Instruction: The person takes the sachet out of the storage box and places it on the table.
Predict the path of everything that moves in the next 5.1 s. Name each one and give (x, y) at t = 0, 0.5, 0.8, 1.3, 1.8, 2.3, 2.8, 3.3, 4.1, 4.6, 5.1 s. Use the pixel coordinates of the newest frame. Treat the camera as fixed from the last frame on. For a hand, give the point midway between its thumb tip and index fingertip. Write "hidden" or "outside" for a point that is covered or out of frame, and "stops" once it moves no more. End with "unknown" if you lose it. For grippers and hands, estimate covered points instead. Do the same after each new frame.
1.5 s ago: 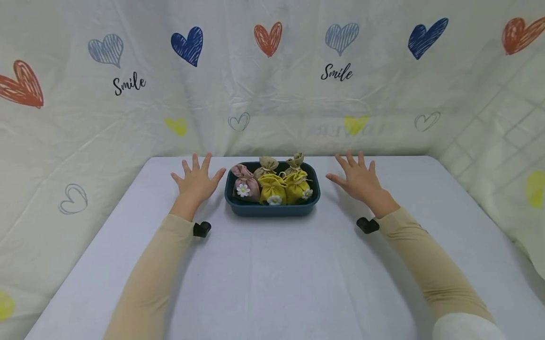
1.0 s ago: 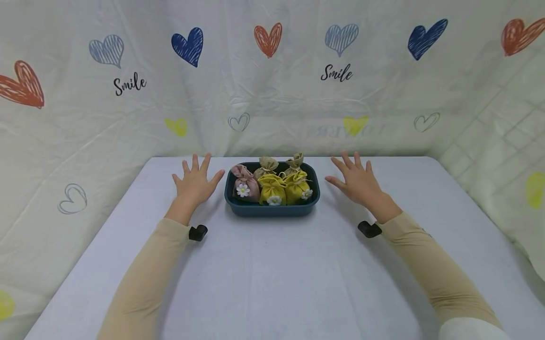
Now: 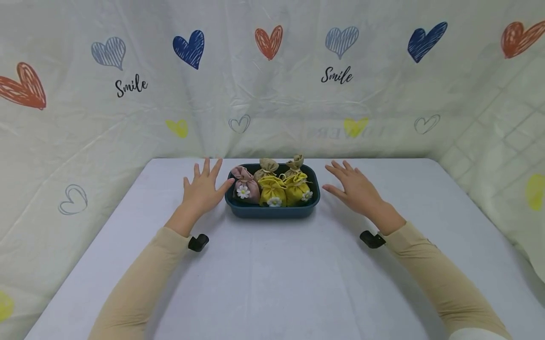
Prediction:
right hand: (333, 176) (331, 179) (328, 183) (323, 182) (317, 178) (313, 176) (311, 176) (308, 178) stops

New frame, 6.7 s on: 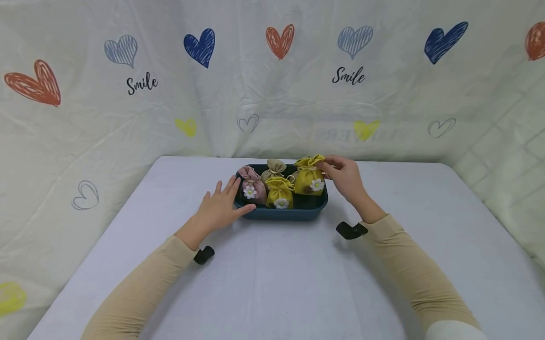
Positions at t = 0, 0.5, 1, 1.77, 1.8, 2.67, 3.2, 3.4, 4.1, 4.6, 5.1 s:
yellow sachet with white flower: (309, 177) (312, 174) (323, 172) (337, 170) (338, 170) (360, 178) (371, 179) (373, 179) (386, 178) (391, 177) (392, 176)
right hand: (325, 161) (329, 158) (340, 155) (352, 154) (353, 154) (378, 162) (390, 164) (394, 163) (406, 163) (412, 162) (412, 161)

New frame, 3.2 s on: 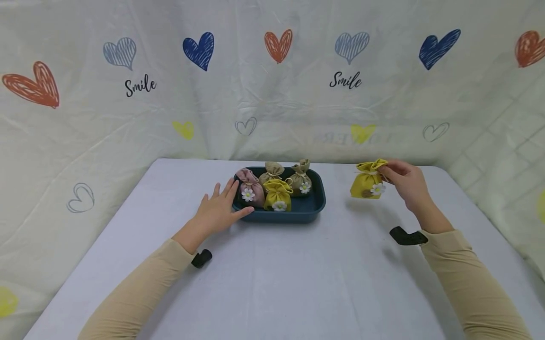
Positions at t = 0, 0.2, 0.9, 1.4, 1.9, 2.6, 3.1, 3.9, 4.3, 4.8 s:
yellow sachet with white flower: (368, 181) (371, 182) (384, 181) (389, 180) (390, 180) (390, 179) (388, 181) (387, 180) (386, 180) (382, 176)
right hand: (387, 166) (390, 166) (402, 166) (407, 165) (408, 164) (406, 166) (404, 165) (402, 166) (400, 168) (405, 171)

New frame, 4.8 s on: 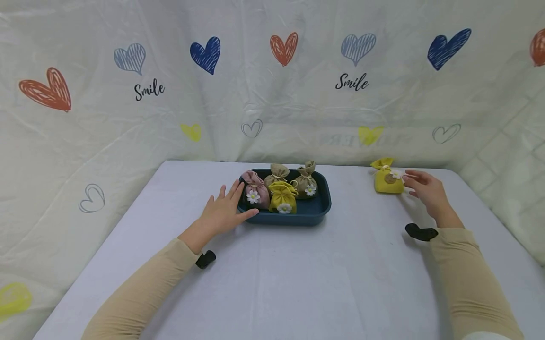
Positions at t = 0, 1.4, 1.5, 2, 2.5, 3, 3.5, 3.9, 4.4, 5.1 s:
right hand: (414, 173) (417, 172) (415, 171) (405, 169) (390, 170) (377, 173) (361, 177) (347, 182) (328, 186) (314, 189)

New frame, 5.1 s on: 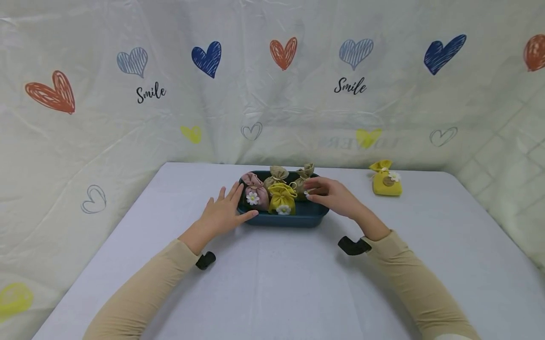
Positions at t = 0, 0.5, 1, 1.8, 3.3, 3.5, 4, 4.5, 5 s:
yellow sachet with white flower: (282, 199) (282, 199) (282, 199) (283, 199) (283, 193) (286, 191) (292, 187) (299, 188) (309, 188)
right hand: (313, 190) (303, 194) (297, 200) (293, 205) (294, 194) (297, 191) (305, 184) (313, 184) (323, 185)

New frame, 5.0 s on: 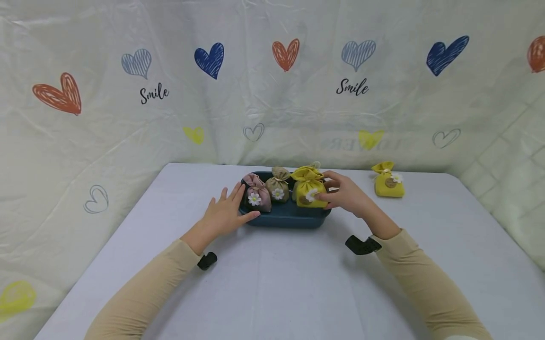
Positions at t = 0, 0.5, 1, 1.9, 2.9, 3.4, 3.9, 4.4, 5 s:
yellow sachet with white flower: (310, 189) (321, 185) (337, 181) (361, 178) (390, 179) (403, 181) (412, 182) (419, 183) (425, 186)
right hand: (324, 186) (337, 181) (353, 178) (376, 178) (404, 180) (416, 181) (423, 182) (430, 183) (437, 185)

